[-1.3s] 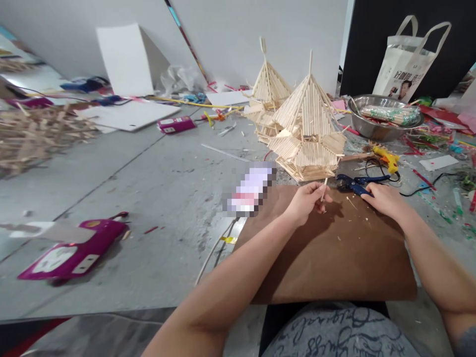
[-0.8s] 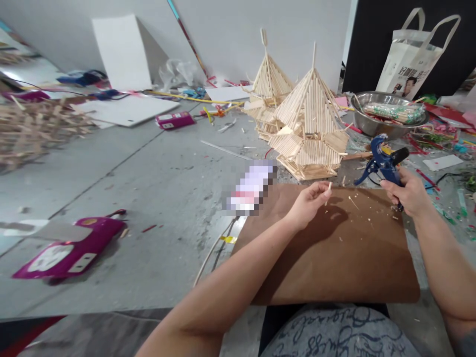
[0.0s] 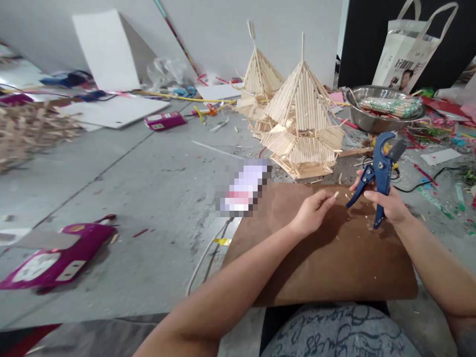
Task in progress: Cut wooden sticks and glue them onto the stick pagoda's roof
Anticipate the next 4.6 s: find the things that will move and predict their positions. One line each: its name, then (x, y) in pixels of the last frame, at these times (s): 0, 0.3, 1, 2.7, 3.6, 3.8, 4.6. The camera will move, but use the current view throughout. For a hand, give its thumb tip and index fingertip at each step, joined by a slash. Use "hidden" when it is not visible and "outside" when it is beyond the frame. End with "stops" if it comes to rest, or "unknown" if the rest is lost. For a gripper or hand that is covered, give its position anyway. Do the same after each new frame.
blue cutting pliers: (382, 167) (348, 189) (342, 196) stops
left hand: (338, 198)/(336, 206) (327, 195)/(329, 199) (328, 200)/(337, 196) unknown
right hand: (364, 193)/(357, 179) (357, 205)/(350, 185) (350, 210)/(345, 191) (353, 211)/(344, 190) (347, 212)/(341, 191) (349, 210)/(343, 189) (352, 209)/(346, 192)

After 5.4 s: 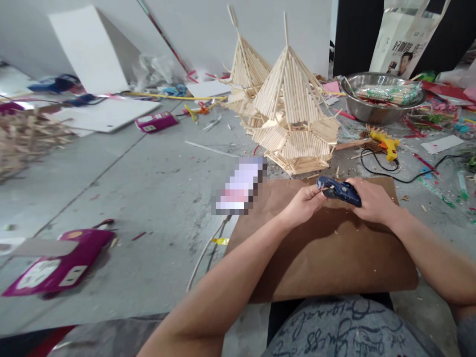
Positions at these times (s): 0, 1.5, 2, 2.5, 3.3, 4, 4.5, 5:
short wooden stick: (325, 190) (319, 190) (322, 189) (321, 192) (324, 193) (328, 195) (331, 200) (330, 199)

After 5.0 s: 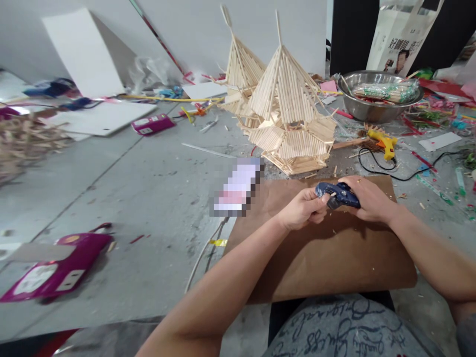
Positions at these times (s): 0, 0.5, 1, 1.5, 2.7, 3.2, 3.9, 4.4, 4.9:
blue cutting pliers: (338, 194) (338, 194) (337, 189) (336, 185) (337, 193) (338, 193) (334, 185) (338, 191) (337, 193)
short wooden stick: (327, 198) (327, 196) (323, 192) hidden (327, 196) (325, 195) (316, 187) (328, 194) (327, 195)
left hand: (330, 199)/(317, 207) (331, 198)/(318, 205) (332, 193)/(327, 200) unknown

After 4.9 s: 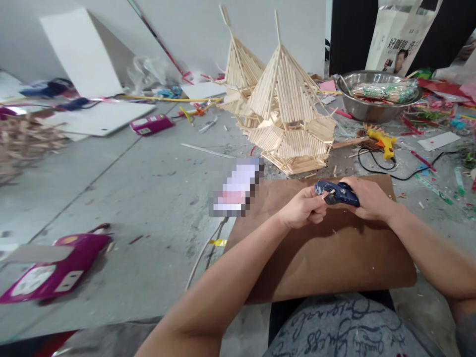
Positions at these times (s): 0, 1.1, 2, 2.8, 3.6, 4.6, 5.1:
blue cutting pliers: (337, 192) (334, 187) (335, 186) (335, 189) (335, 187) (343, 182) (341, 184)
short wooden stick: (326, 194) (319, 190) (319, 187) (319, 191) (318, 190) (332, 196) (334, 198)
left hand: (331, 201)/(317, 203) (329, 190)/(319, 196) (330, 190)/(323, 200) (328, 193)/(331, 200) (321, 192)/(328, 194) (332, 197)/(329, 203) (334, 201)/(332, 206)
right hand: (346, 206)/(338, 186) (345, 200)/(342, 186) (349, 201)/(339, 181) (346, 200)/(340, 183) (350, 203)/(336, 181) (344, 192)/(342, 181) (338, 195)/(342, 204)

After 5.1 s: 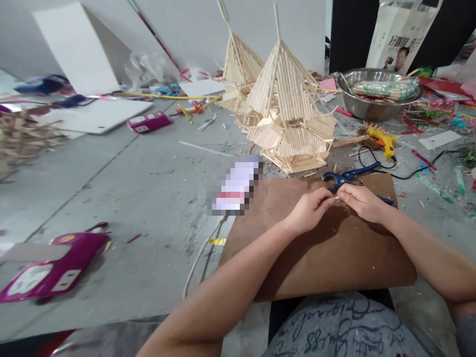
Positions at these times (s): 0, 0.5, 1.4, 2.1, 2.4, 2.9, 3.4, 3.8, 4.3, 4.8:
short wooden stick: (335, 197) (336, 197) (332, 190) (275, 120) (278, 115) (279, 115) (278, 111) (277, 110) (277, 110) (267, 109)
left hand: (334, 200)/(333, 205) (335, 199)/(334, 204) (337, 192)/(331, 195) (278, 126)/(282, 136) (282, 120)/(285, 128) (279, 120)/(284, 123) (279, 117)/(284, 121) (278, 116)/(282, 122) (277, 113)/(281, 126) (270, 110)/(274, 127)
right hand: (338, 194)/(343, 203) (338, 192)/(340, 202) (334, 189)/(332, 186) (323, 131)/(325, 134) (324, 148)/(325, 152) (325, 155)/(326, 158) (329, 158)/(330, 161) (334, 160)/(334, 164) (351, 155)/(350, 158) (387, 145)/(394, 151)

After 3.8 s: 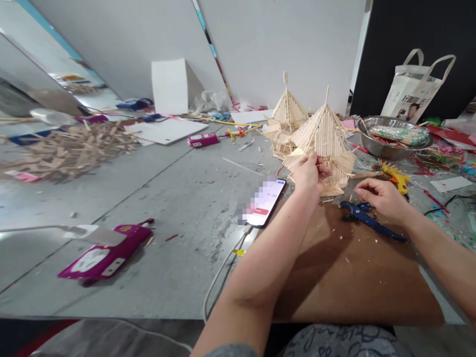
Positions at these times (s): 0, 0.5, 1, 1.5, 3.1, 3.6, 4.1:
short wooden stick: (314, 148) (315, 149) (311, 149) (306, 154) stops
yellow hot glue gun: (397, 178) (397, 178) (398, 177) (408, 169) (342, 149) (342, 149) (343, 145)
left hand: (314, 152)/(317, 157) (314, 150)/(316, 160) (313, 150)/(314, 162) (306, 157)/(309, 164) stops
right hand: (356, 192)/(355, 195) (370, 189)/(368, 191) (400, 182)/(407, 187) (409, 172)/(412, 176) (333, 164)/(345, 171) (334, 164)/(341, 168) (335, 161)/(350, 171)

